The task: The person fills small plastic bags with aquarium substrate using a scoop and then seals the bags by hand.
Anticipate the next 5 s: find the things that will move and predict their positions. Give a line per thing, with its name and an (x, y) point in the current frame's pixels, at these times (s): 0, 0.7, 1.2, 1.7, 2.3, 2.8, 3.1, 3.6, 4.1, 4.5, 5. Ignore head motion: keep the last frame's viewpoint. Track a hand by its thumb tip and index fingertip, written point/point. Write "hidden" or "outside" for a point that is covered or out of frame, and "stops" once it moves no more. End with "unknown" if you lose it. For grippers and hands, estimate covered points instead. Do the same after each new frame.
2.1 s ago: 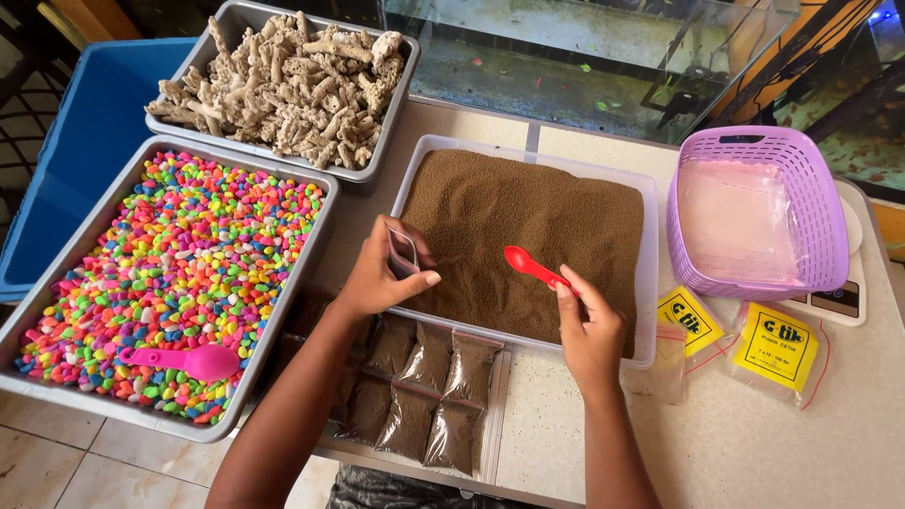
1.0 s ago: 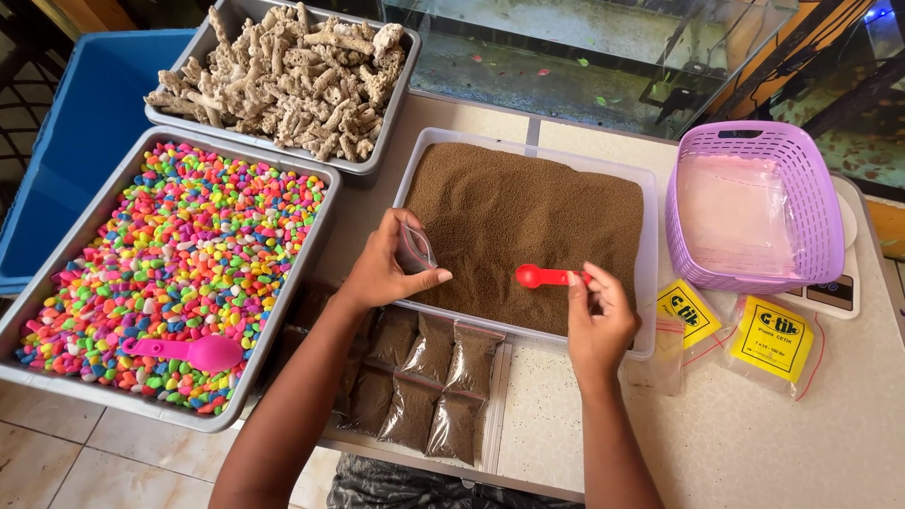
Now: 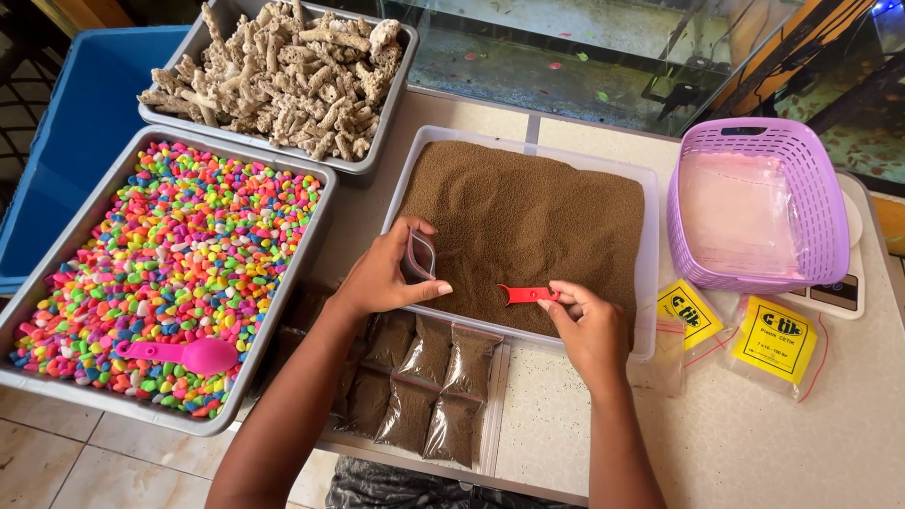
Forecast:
red measuring scoop: (523, 294) (531, 284) (533, 281) (524, 271) (465, 276) (448, 283) (511, 269) (569, 284) (532, 294) (537, 289) (544, 279)
small clear zip bag: (419, 257) (422, 262) (423, 263) (429, 264) (426, 274) (427, 270) (414, 256) (389, 243) (406, 254) (411, 253) (414, 256)
left hand: (445, 292)/(429, 237) (449, 297)/(435, 238) (449, 293)/(436, 242) (453, 296)/(442, 242) (456, 298)/(443, 255) (455, 299)/(443, 254) (442, 286)/(417, 249) (417, 258)/(388, 231) (441, 281)/(408, 229) (442, 288)/(419, 234) (442, 283)/(430, 238)
right hand: (551, 305)/(553, 282) (553, 291)/(562, 280) (557, 290)/(568, 278) (556, 287)/(568, 273) (490, 297)/(506, 279) (476, 307)/(470, 303) (543, 292)/(550, 286) (588, 284)/(595, 269) (555, 300)/(563, 280) (555, 295)/(566, 283) (571, 288)/(582, 277)

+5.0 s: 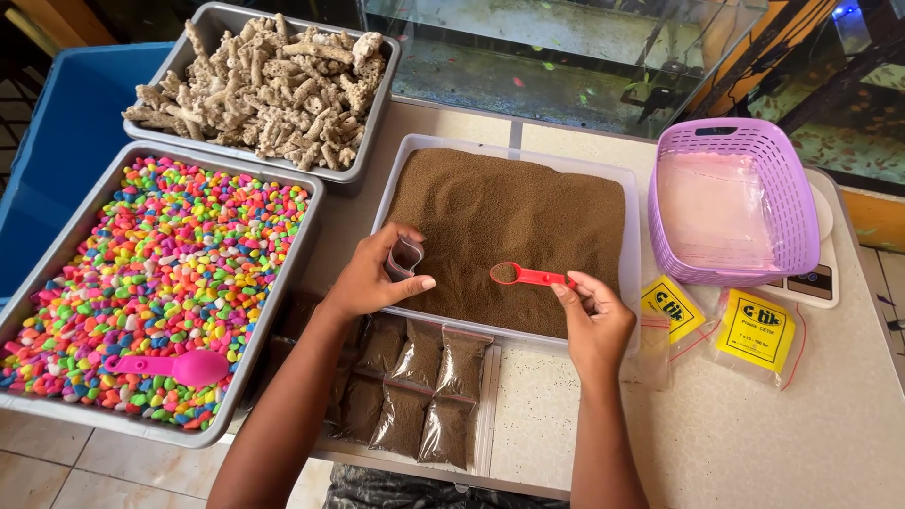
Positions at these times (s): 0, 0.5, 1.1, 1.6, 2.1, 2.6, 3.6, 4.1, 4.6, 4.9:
red measuring scoop: (532, 277) (511, 260) (436, 258) (439, 260) (521, 273) (508, 290) (521, 274) (515, 264) (444, 248) (424, 257)
small clear zip bag: (403, 259) (405, 256) (401, 260) (403, 259) (387, 248) (393, 251) (395, 255) stops
left hand: (432, 285)/(418, 241) (431, 282)/(420, 240) (433, 281)/(423, 242) (434, 279)/(421, 244) (419, 265)/(401, 240) (427, 289)/(402, 232) (424, 278)/(411, 238) (426, 280)/(418, 240) (429, 282)/(420, 236) (430, 284)/(420, 232)
right hand: (558, 284)/(568, 274) (541, 271)/(556, 260) (460, 273)/(470, 257) (473, 276)/(473, 270) (551, 286)/(548, 273) (532, 298)/(531, 283) (551, 284)/(557, 271) (544, 277)/(552, 263) (469, 265)/(479, 248) (449, 274)/(452, 253)

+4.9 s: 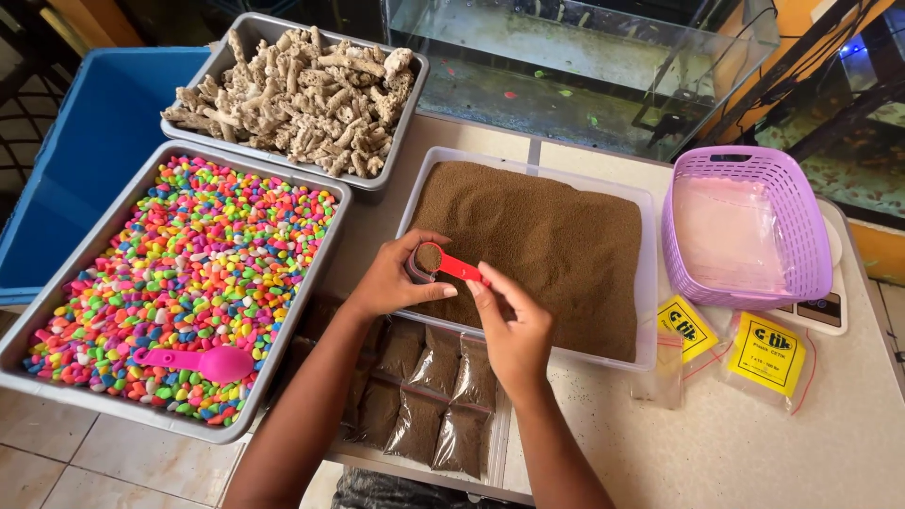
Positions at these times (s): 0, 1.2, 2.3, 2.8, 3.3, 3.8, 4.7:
red measuring scoop: (454, 266) (528, 294) (533, 295) (547, 274) (487, 256) (454, 266) (507, 262)
small clear zip bag: (420, 267) (401, 253) (411, 257) (414, 259) (422, 264) stops
left hand: (454, 292)/(446, 241) (429, 270)/(423, 229) (446, 284)/(426, 232) (446, 283)/(432, 243) (453, 295)/(434, 246) stops
right hand: (477, 283)/(481, 263) (560, 306)/(551, 295) (565, 301)/(566, 287) (583, 285)/(586, 273) (518, 273)/(527, 260) (479, 288)/(485, 271) (546, 283)/(547, 272)

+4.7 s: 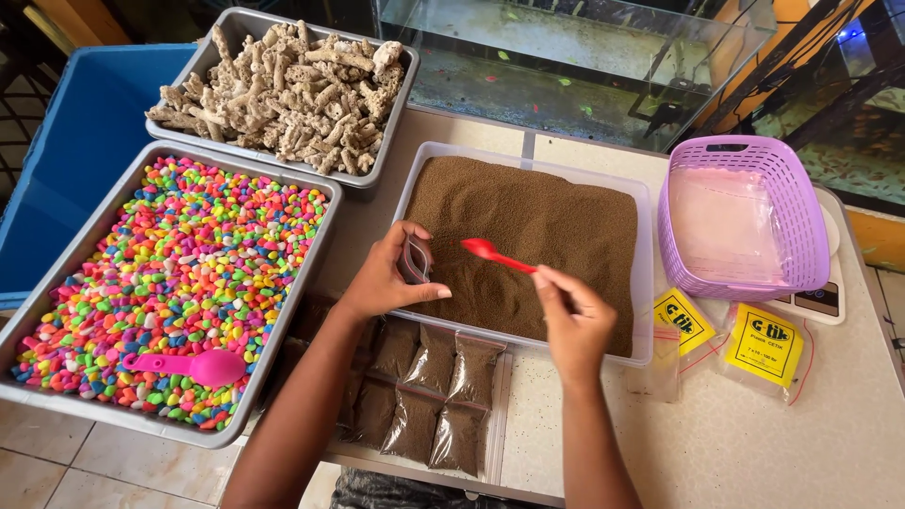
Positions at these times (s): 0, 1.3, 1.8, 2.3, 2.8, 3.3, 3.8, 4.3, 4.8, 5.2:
red measuring scoop: (501, 259) (510, 290) (515, 280) (498, 258) (452, 253) (431, 266) (480, 256) (499, 283) (499, 292) (505, 284)
right hand: (540, 279)/(541, 268) (540, 294)/(541, 284) (548, 286)/(548, 272) (534, 269)/(536, 255) (482, 265)/(486, 250) (454, 281)/(452, 266) (525, 279)/(522, 266) (531, 292)/(519, 280) (527, 295)/(523, 286) (541, 288)/(538, 278)

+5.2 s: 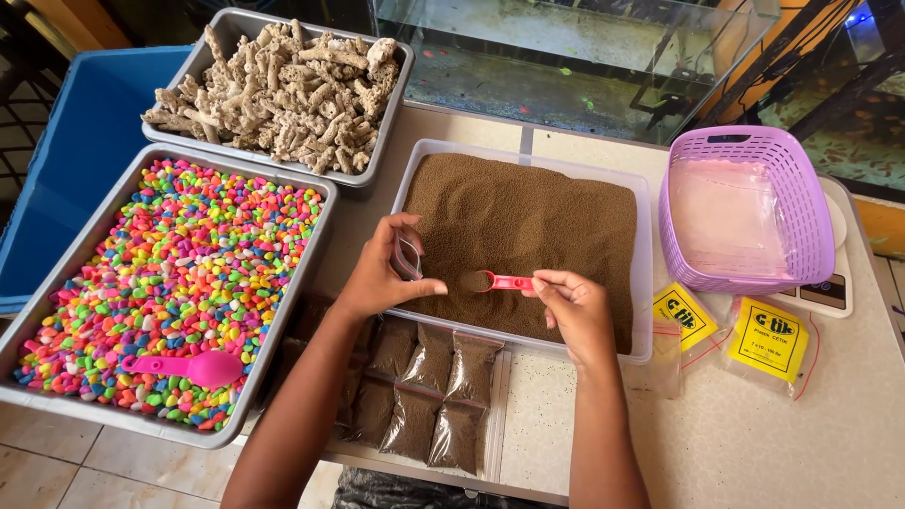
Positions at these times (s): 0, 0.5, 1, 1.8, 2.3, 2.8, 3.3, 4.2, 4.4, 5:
red measuring scoop: (502, 281) (511, 271) (494, 259) (437, 262) (417, 271) (478, 255) (492, 279) (501, 279) (504, 270) (454, 256)
right hand: (537, 285)/(536, 275) (548, 277)/(547, 266) (537, 267)/(536, 256) (465, 277)/(468, 261) (446, 297)/(430, 280) (519, 290)/(513, 280) (522, 301)/(510, 289) (533, 287)/(534, 276) (538, 281)/(540, 270) (487, 274)/(491, 260)

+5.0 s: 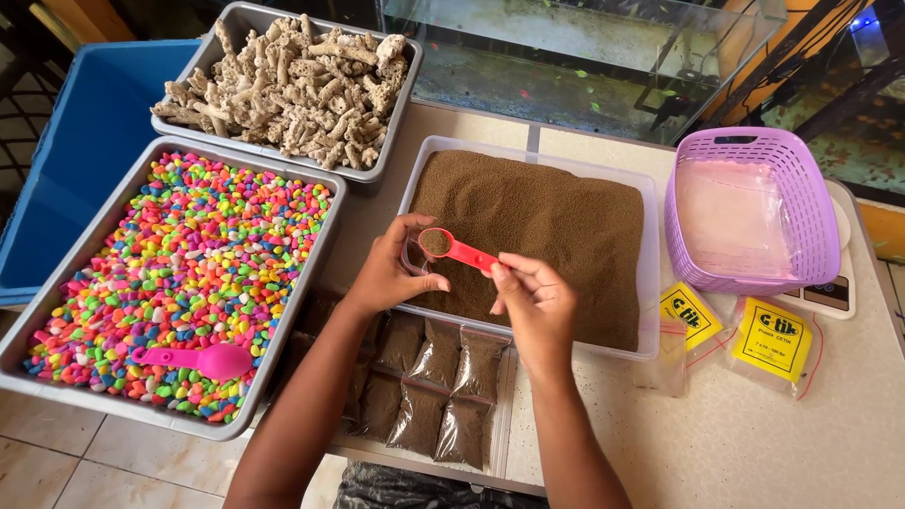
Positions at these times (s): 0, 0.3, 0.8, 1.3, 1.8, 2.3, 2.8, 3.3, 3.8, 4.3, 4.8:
red measuring scoop: (464, 253) (451, 259) (432, 263) (492, 254) (480, 283) (492, 276) (505, 254) (466, 251) (441, 261) (426, 265) (481, 255)
right hand: (496, 272)/(500, 257) (475, 281)/(477, 266) (461, 288)/(449, 277) (530, 273)/(524, 263) (505, 289)/(499, 282) (524, 281)/(525, 272) (536, 267)/(538, 258) (502, 266)/(502, 255) (464, 278)/(465, 265) (448, 289)/(437, 282) (520, 280)/(515, 274)

